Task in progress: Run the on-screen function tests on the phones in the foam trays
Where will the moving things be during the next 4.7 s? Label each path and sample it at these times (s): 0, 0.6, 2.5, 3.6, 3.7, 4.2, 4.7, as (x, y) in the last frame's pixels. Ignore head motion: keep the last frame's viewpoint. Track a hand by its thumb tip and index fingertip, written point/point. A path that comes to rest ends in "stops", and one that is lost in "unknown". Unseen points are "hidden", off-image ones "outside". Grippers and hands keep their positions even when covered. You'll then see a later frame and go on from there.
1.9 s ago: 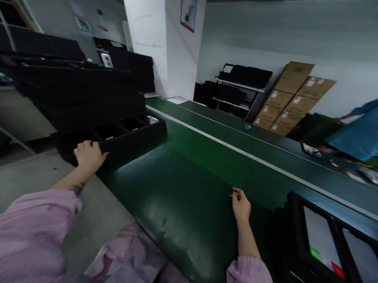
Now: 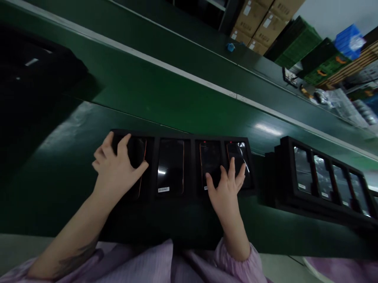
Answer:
left hand: (144, 159)/(123, 134) (137, 153)/(121, 135) (102, 193)/(86, 151) (121, 142)/(110, 123) (120, 147)/(109, 130) (126, 155)/(117, 133) (137, 157)/(123, 131)
right hand: (207, 170)/(215, 164) (208, 167)/(212, 162) (239, 173)/(240, 161) (222, 171)/(221, 158) (237, 171)/(231, 164) (221, 176)/(211, 171) (186, 181)/(178, 178)

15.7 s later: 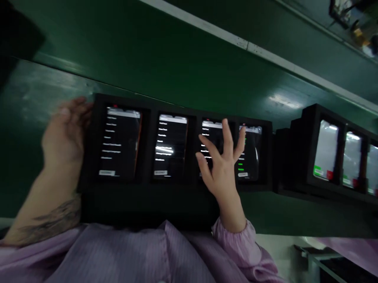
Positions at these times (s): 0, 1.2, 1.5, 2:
right hand: (197, 150)/(198, 136) (187, 169)/(175, 165) (187, 161)/(177, 155) (187, 162)/(176, 156)

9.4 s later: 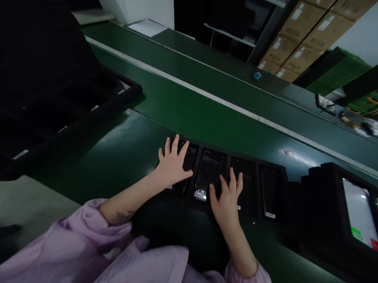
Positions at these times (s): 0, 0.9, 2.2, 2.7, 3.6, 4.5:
left hand: (187, 169)/(186, 142) (187, 160)/(182, 137) (181, 149)/(167, 129) (174, 152)/(167, 130) (176, 168)/(170, 137) (176, 143)/(164, 130)
right hand: (211, 182)/(215, 173) (239, 182)/(246, 179) (272, 194)/(270, 195) (271, 193)/(266, 193) (209, 189)/(207, 178) (269, 197)/(262, 189)

